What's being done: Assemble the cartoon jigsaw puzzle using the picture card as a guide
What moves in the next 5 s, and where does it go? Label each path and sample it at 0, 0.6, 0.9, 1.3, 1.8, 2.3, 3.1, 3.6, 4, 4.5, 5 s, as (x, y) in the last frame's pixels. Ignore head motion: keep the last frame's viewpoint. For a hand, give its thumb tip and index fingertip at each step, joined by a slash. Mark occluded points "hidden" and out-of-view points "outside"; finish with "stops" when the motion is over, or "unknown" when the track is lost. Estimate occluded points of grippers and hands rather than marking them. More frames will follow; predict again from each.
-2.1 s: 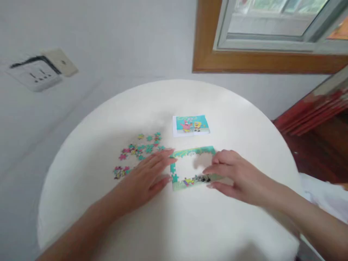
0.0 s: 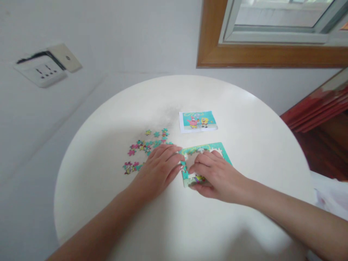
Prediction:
left hand: (180, 166)/(183, 162) (180, 167)/(183, 162) (180, 169)/(183, 162) (180, 168)/(182, 162) (185, 184)/(185, 155) (186, 182)/(186, 155) (180, 172)/(182, 150) (180, 172)/(183, 151) (180, 172)/(184, 151) (179, 172)/(183, 151) (166, 162)/(178, 150)
right hand: (194, 187)/(190, 175) (195, 185)/(190, 173) (195, 186)/(188, 176) (198, 180)/(189, 176) (241, 165)/(236, 160) (233, 171)/(233, 158) (235, 151)/(222, 144) (242, 155)/(229, 159) (244, 157)/(235, 165) (239, 162)/(235, 172) (247, 155)/(236, 161)

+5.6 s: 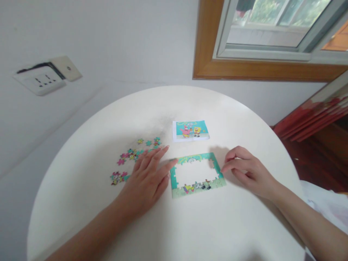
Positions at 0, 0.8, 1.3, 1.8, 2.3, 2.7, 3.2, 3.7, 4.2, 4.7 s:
left hand: (165, 176)/(176, 162) (180, 168)/(188, 157) (187, 166)/(194, 159) (195, 163)/(204, 155) (203, 161)/(210, 154) (185, 154)/(192, 140) (175, 183)/(182, 157) (179, 190)/(183, 160) stops
right hand: (234, 168)/(222, 173) (242, 166)/(229, 173) (243, 166)/(229, 172) (244, 166)/(230, 171) (244, 166)/(230, 170) (232, 165)/(221, 160) (222, 168)/(212, 150) (216, 164)/(213, 144) (226, 177)/(217, 153) (224, 187)/(215, 155)

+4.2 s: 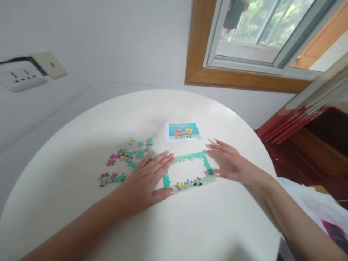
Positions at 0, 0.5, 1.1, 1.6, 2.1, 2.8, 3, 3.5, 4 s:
left hand: (170, 189)/(176, 159) (171, 190)/(176, 160) (169, 189)/(174, 159) (168, 190)/(174, 158) (168, 190)/(173, 158) (168, 194)/(171, 157) (147, 165)/(150, 138) (117, 152)/(125, 150) (135, 160)/(142, 155)
right hand: (216, 174)/(207, 152) (214, 183)/(205, 155) (212, 184)/(203, 156) (211, 183)/(203, 156) (217, 186)/(205, 155) (214, 183)/(204, 156) (216, 169)/(209, 148) (218, 161)/(211, 149) (217, 160)/(210, 151)

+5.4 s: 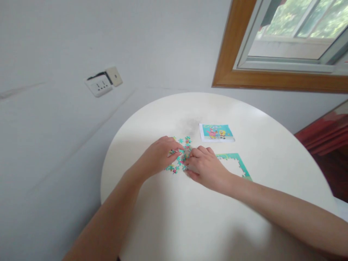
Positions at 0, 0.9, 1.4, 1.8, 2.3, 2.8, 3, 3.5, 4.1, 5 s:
teal and white jigsaw piece: (184, 168) (187, 168) (209, 157) (222, 157) stops
left hand: (178, 153)/(182, 152) (184, 169)/(184, 172) (197, 156)/(199, 158) (212, 158)/(219, 155) (211, 162)/(216, 158) (211, 162)/(216, 157) (211, 161)/(217, 159) (208, 162)/(217, 162) (209, 159)/(216, 159) (187, 146)/(189, 145)
right hand: (187, 172)/(187, 166) (191, 171)/(188, 171) (214, 158)/(211, 158) (227, 159)/(225, 160) (222, 162)/(220, 158) (222, 164)/(219, 158) (227, 164)/(222, 161) (228, 165)/(221, 163) (230, 162)/(223, 161) (243, 142)/(238, 140)

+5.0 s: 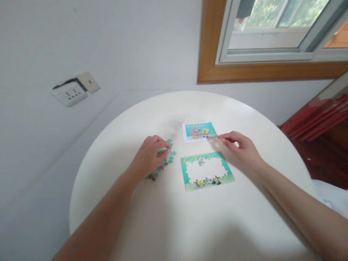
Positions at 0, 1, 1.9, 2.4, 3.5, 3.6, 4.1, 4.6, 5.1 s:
left hand: (167, 151)/(170, 149) (170, 155)/(174, 153) (172, 156)/(170, 151) (172, 155)/(172, 152) (173, 154)/(171, 151) (172, 154)/(171, 151) (175, 156)/(172, 151) (171, 154)/(173, 150) (173, 156)/(173, 151)
right hand: (223, 141)/(219, 139) (222, 141)/(218, 140) (222, 143)/(217, 142) (222, 143)/(217, 142) (222, 143)/(216, 142) (221, 144)/(216, 143) stops

